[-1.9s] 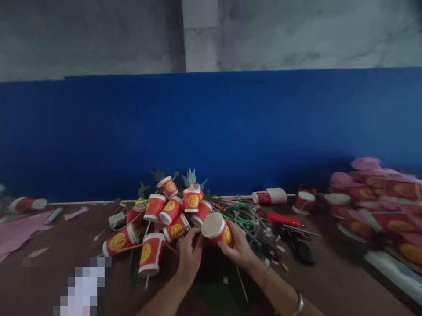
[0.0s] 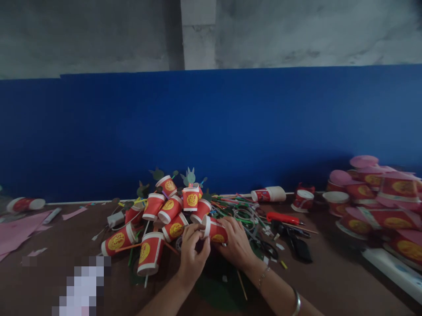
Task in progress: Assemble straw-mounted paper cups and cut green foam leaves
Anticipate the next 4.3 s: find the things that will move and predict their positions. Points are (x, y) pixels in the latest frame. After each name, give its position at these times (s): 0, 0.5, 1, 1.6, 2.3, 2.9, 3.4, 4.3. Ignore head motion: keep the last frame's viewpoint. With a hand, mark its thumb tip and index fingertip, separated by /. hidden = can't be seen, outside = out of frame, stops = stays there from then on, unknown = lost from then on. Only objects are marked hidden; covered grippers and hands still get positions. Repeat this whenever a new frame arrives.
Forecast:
red paper cup with yellow logo: (216, 231) (214, 232) (213, 232) (212, 233) (211, 234) (209, 232) (207, 230) (209, 236)
bunch of coloured straws: hidden hidden hidden hidden hidden hidden (226, 204) (224, 212)
left hand: (205, 237)/(207, 239) (209, 240)/(210, 246) (211, 245)/(213, 240) (210, 244)/(215, 241) (202, 244)/(206, 232) (214, 260)/(225, 255) (214, 247)/(221, 237) (225, 208)/(222, 210)
right hand: (218, 238)/(216, 221) (217, 240)/(215, 222) (217, 241)/(214, 223) (214, 241)/(213, 224) (214, 250)/(210, 222) (232, 214)/(229, 214) (231, 206)/(230, 206) (226, 204)/(227, 207)

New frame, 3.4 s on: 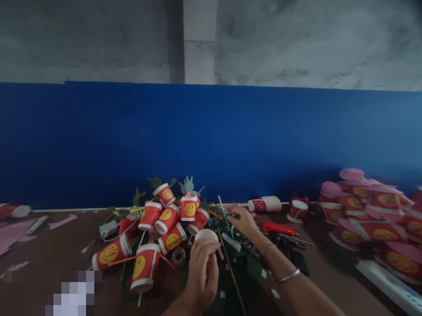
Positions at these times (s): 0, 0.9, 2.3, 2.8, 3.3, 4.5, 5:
bunch of coloured straws: (224, 213) (223, 223) (227, 243) (210, 241) (202, 245) stops
left hand: (213, 261)/(221, 250) (224, 218)/(221, 221) (225, 231)/(234, 223) (202, 210)/(204, 210) (197, 208)/(200, 209) stops
right hand: (229, 216)/(228, 216) (225, 215)/(226, 218) (223, 238)/(224, 244) (243, 203)/(239, 208) unknown

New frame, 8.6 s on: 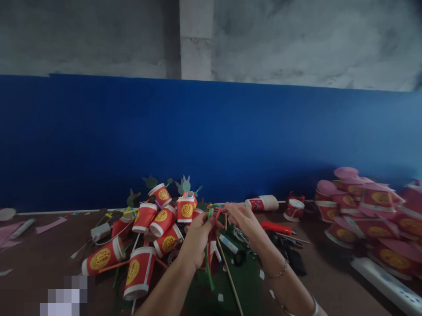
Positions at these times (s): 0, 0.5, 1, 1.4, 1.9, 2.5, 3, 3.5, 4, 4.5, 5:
bunch of coloured straws: (210, 248) (210, 250) (210, 251) (210, 251) (216, 254) (215, 253) (202, 240) (202, 241) (202, 241) (206, 242) (207, 242)
left hand: (220, 215)/(218, 219) (224, 218)/(224, 221) (223, 217)/(222, 222) (224, 215)/(225, 225) (230, 224)/(234, 232) (232, 223)/(231, 234) (217, 212)/(217, 221) (216, 211)/(216, 220) (216, 212)/(216, 220) (222, 216)/(215, 223) (221, 215)/(211, 224)
right hand: (228, 206)/(226, 216) (220, 214)/(218, 214) (220, 215)/(214, 212) (220, 214)/(214, 214) (223, 212)/(225, 223) (223, 210)/(225, 223) (235, 216)/(228, 207) (234, 217)/(228, 210) (233, 215)/(227, 206) (227, 213)/(222, 200) (221, 217)/(215, 205)

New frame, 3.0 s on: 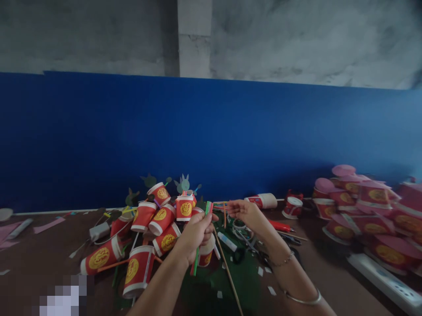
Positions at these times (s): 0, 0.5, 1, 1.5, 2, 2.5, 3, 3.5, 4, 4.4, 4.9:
bunch of coloured straws: (201, 239) (201, 239) (201, 239) (205, 241) (206, 241) (204, 239) (205, 239) (204, 239) (207, 241) (213, 246) (212, 248)
left hand: (216, 210)/(215, 219) (215, 210)/(215, 219) (215, 211)/(215, 219) (221, 214)/(214, 221) (220, 214)/(210, 222) (219, 214)/(212, 222) (221, 213)/(210, 223) (218, 213)/(217, 215) (221, 215)/(221, 218) (228, 219)/(227, 225) (228, 218)/(227, 234)
right hand: (234, 215)/(227, 205) (233, 216)/(227, 208) (232, 213)/(226, 205) (226, 211)/(221, 199) (220, 215)/(214, 203) (222, 214)/(217, 205) (221, 216)/(216, 217) (234, 211)/(228, 213) (237, 207)/(233, 208) (221, 207)/(220, 217) (220, 210)/(218, 216)

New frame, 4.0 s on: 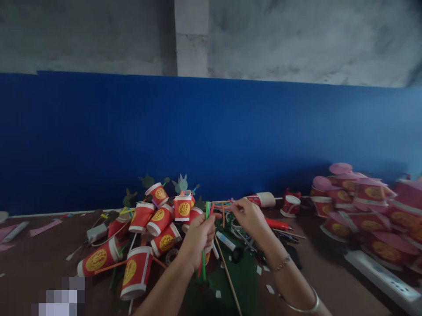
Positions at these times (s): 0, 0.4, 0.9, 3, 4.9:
bunch of coloured straws: (205, 241) (210, 246) (210, 248) (199, 235) (173, 220)
roll of clear tape: (171, 257) (171, 257) (171, 257) hidden (181, 260)
left hand: (219, 214)/(219, 218) (225, 219)/(225, 224) (225, 218)/(225, 233) (212, 212)/(212, 224) (186, 196)/(186, 207)
right hand: (234, 206)/(231, 207) (219, 206)/(218, 216) (217, 209)/(216, 216) unknown

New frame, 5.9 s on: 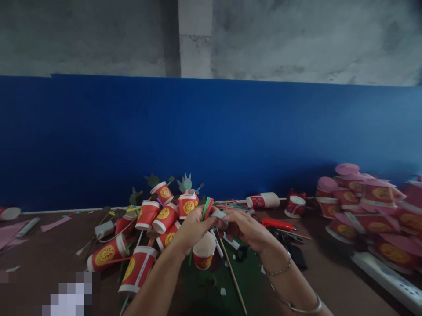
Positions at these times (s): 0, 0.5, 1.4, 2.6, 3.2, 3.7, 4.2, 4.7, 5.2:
left hand: (224, 214)/(220, 213) (223, 216)/(220, 207) (222, 215)/(219, 211) (220, 217)/(220, 214) (217, 218)/(218, 214) (220, 219)/(219, 218) (215, 213)/(211, 209) (212, 210)/(212, 215) (216, 212)/(212, 217)
right hand: (225, 219)/(223, 226) (221, 218)/(221, 226) (222, 219)/(220, 228) (219, 223)/(217, 233) (221, 225)/(215, 230) (221, 226)/(218, 232) (216, 218)/(215, 221) (217, 218)/(216, 212) (218, 219)/(216, 208)

